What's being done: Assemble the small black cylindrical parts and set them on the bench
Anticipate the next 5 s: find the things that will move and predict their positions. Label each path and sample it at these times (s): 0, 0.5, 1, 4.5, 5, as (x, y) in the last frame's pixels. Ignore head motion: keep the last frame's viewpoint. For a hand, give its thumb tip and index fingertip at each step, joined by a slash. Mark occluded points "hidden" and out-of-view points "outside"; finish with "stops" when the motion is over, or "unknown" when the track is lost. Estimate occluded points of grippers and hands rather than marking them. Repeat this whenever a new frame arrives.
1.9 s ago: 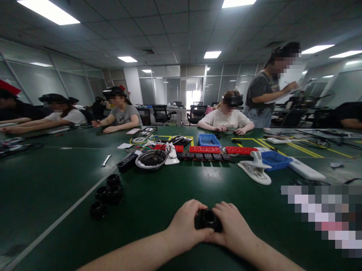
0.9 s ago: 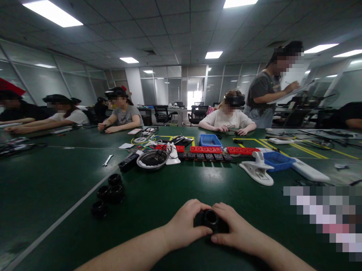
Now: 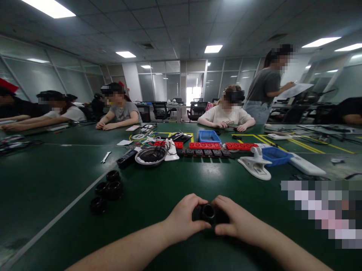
right hand: (211, 231)/(211, 212) (232, 178)/(240, 194) (226, 197)/(233, 191) unknown

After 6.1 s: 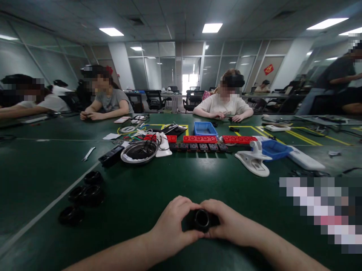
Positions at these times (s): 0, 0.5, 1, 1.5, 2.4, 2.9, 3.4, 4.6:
black cylindrical threaded body: (201, 221) (203, 226) (204, 229) (199, 227) (200, 222) (197, 220) hidden (199, 220)
left hand: (204, 237)/(203, 211) (202, 244)/(200, 214) (207, 250)/(199, 222) (202, 244)/(203, 221) (203, 246)/(208, 220) (200, 240)/(200, 220) outside/(179, 199) (199, 244)/(196, 220)
right hand: (206, 241)/(198, 219) (204, 255)/(195, 216) (201, 253)/(205, 229) (208, 253)/(201, 227) (211, 256)/(204, 230) (203, 260)/(206, 226) unknown

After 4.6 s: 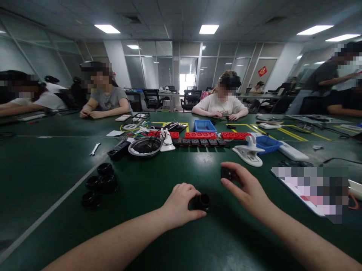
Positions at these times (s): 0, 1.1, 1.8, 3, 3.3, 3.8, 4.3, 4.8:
black cylindrical threaded body: (203, 202) (206, 205) (254, 169) (250, 169) stops
black ring nut: (228, 173) (218, 185) (218, 185) (255, 205) (276, 161) (257, 161) (254, 165) (251, 165)
left hand: (206, 216)/(202, 199) (203, 222)/(199, 189) unknown
right hand: (222, 180)/(220, 169) (204, 215)/(208, 204) (246, 172)/(254, 170) (250, 208)/(248, 197) (268, 165)/(272, 160) (256, 162)/(262, 156) (256, 163)/(255, 160) (209, 197)/(207, 173)

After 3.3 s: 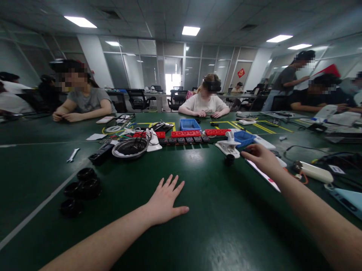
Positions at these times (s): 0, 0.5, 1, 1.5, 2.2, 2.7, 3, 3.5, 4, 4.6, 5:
black ring nut: (248, 151) (234, 152) (232, 156) stops
black cylindrical fitting: (86, 175) (86, 175) (86, 175) (86, 175) (86, 175) (84, 175) (85, 170) (158, 175) (188, 192) stops
right hand: (241, 155)/(244, 150) (233, 153)/(237, 148) (232, 154)/(232, 152) (192, 188)/(190, 167) (192, 187)/(190, 168) (194, 186)/(191, 167) (193, 184)/(190, 178) (201, 177)/(200, 161) (199, 177)/(195, 166) (201, 175)/(202, 157) (196, 207)/(187, 189)

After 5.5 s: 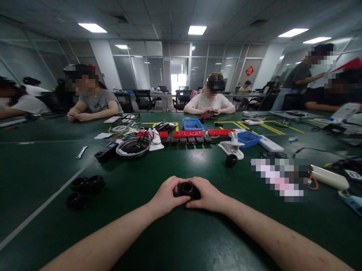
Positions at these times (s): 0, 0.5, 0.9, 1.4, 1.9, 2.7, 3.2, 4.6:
left hand: (189, 198)/(189, 185) (189, 201)/(190, 187) (188, 199)/(189, 185) (189, 201)/(189, 179) (191, 204)/(189, 188) (191, 207)/(192, 190) (189, 205)/(188, 189) (190, 207)/(189, 192)
right hand: (188, 207)/(186, 187) (189, 207)/(193, 193) (186, 208)/(189, 189) (190, 205)/(187, 191) (190, 207)/(193, 195) (194, 211)/(190, 197) (187, 213)/(191, 193) (195, 209)/(192, 197)

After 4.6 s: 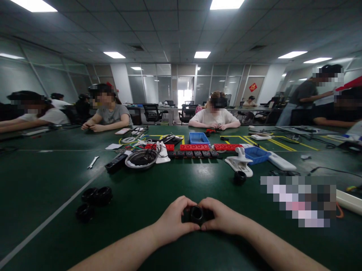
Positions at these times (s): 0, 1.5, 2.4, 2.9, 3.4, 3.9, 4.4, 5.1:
right hand: (203, 231)/(200, 217) (196, 234)/(196, 209) (196, 234)/(202, 218) (204, 241)/(198, 222) (196, 240)/(201, 219) (204, 237)/(197, 219) (194, 239)/(200, 217) (203, 242)/(200, 220)

